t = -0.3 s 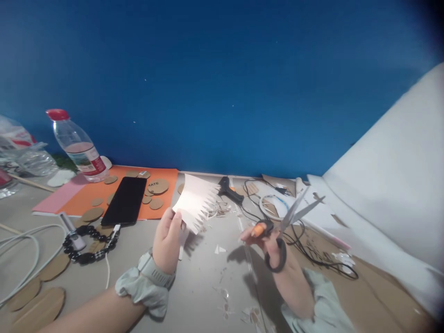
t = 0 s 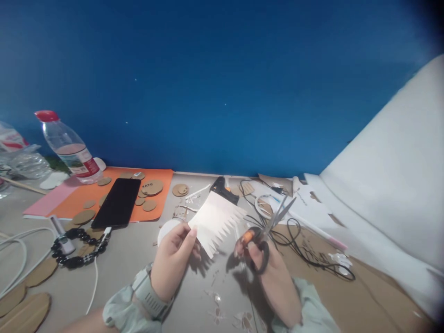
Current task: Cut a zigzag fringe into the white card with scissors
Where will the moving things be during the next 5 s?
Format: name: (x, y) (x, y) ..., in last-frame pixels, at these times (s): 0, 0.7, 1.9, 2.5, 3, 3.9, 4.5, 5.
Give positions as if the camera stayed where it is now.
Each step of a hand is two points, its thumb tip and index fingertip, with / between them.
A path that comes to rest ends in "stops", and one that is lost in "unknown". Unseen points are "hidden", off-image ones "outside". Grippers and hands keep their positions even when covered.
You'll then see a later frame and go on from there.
white card with zigzag edge: (216, 221) (220, 226) (215, 222) (214, 232) (215, 237) (205, 219) (214, 240) (210, 237)
black-handled scissors: (265, 235) (247, 240) (251, 235) (248, 240) (248, 241) (250, 235) (249, 237) (246, 238)
left hand: (196, 227)/(194, 241) (210, 239)/(209, 245) (210, 237)/(209, 236) (213, 238)/(208, 256) (213, 238)/(210, 257) (208, 234)/(204, 253) (213, 241)/(212, 246) (209, 237)/(209, 247)
right hand: (247, 236)/(244, 245) (226, 246)/(232, 254) (231, 241)/(231, 243) (225, 247)/(230, 252) (227, 246)/(231, 255) (230, 240)/(228, 242) (227, 245)/(230, 251) (226, 245)/(227, 248)

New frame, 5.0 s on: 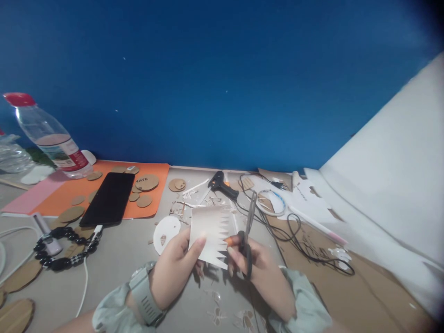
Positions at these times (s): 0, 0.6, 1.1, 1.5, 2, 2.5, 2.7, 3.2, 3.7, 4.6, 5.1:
white card with zigzag edge: (210, 235) (214, 242) (194, 216) (210, 239) (214, 243) (213, 251) (211, 250) (198, 231) (213, 254) (211, 261) (215, 264)
left hand: (208, 235)/(208, 245) (210, 238)/(214, 240) (196, 224)/(195, 216) (205, 234)/(211, 232) (205, 237)/(213, 239) (202, 235)/(199, 249) (199, 235)/(194, 250) (189, 222)/(183, 238) (207, 239)/(204, 244) (207, 238)/(205, 246) (208, 239)/(208, 248)
right hand: (226, 243)/(227, 245) (225, 245)/(231, 254) (225, 243)/(225, 244) (230, 239)/(230, 243) (229, 243)/(232, 249) (228, 246)/(231, 251) (228, 241)/(232, 246) (227, 238)/(227, 242) (231, 236)/(232, 243) stops

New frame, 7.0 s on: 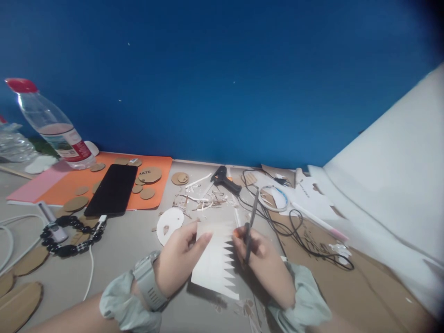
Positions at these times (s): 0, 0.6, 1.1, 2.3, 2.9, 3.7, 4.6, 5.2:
white card with zigzag edge: (215, 259) (214, 263) (215, 265) (214, 263) (212, 264) (213, 265) (213, 270) (205, 245)
left hand: (210, 230)/(211, 238) (211, 231)/(212, 237) (212, 233)/(211, 243) (213, 230)/(214, 242) (213, 231)/(213, 245) (214, 234)/(213, 240) (212, 232)/(209, 251) (199, 217)/(194, 232)

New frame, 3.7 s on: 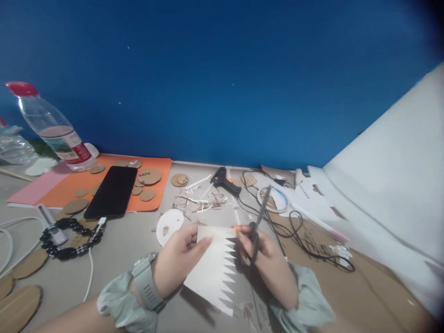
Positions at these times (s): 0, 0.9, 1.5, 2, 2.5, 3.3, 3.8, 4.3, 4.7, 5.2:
white card with zigzag edge: (212, 266) (213, 272) (204, 247) (209, 254) (220, 264) (200, 227) (210, 228) (211, 235) (212, 229) (213, 229)
black-handled scissors: (256, 228) (254, 229) (255, 226) (255, 227) (264, 232) (236, 250) (269, 232) (267, 240) (265, 232) (263, 237)
left hand: (213, 236)/(213, 242) (212, 234)/(208, 253) (199, 218)/(194, 233) (206, 228)/(203, 236) (220, 256)/(221, 244) (208, 229)/(210, 260) (216, 238)/(214, 267) (222, 243)/(217, 270) (218, 240)/(216, 272) (220, 240)/(215, 268)
right hand: (236, 231)/(234, 232) (232, 236)/(237, 241) (236, 231)/(240, 238) (236, 232)/(237, 237) (240, 234)/(244, 238) (239, 264)/(217, 261) (239, 237)/(241, 236) (235, 241)/(238, 244) (236, 236)/(236, 240) (234, 238)/(237, 246)

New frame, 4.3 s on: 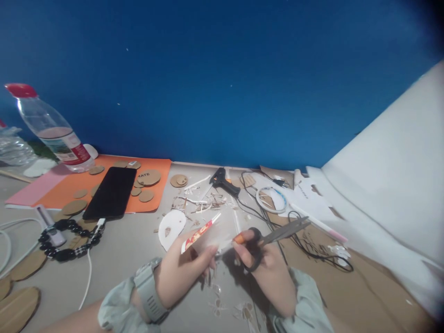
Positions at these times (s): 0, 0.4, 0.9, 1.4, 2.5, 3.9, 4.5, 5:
white card with zigzag edge: (210, 236) (210, 230) (212, 229) (210, 228) (197, 223) (202, 229) (202, 225) (200, 224)
black-handled scissors: (266, 240) (263, 233) (261, 237) (258, 239) (258, 230) (229, 258) (228, 257) (226, 254)
left hand: (220, 244)/(215, 270) (217, 241)/(215, 273) (218, 241)/(213, 269) (218, 240)/(213, 268) (206, 229)/(205, 257) (212, 236)/(206, 274) (212, 236)/(204, 272) (212, 233)/(205, 269)
right hand: (234, 241)/(237, 245) (235, 237)/(235, 241) (233, 239)/(235, 247) (232, 237)/(237, 244) (236, 230)/(241, 236) (232, 279)/(233, 280) (231, 279)/(232, 280) (229, 273)/(232, 280)

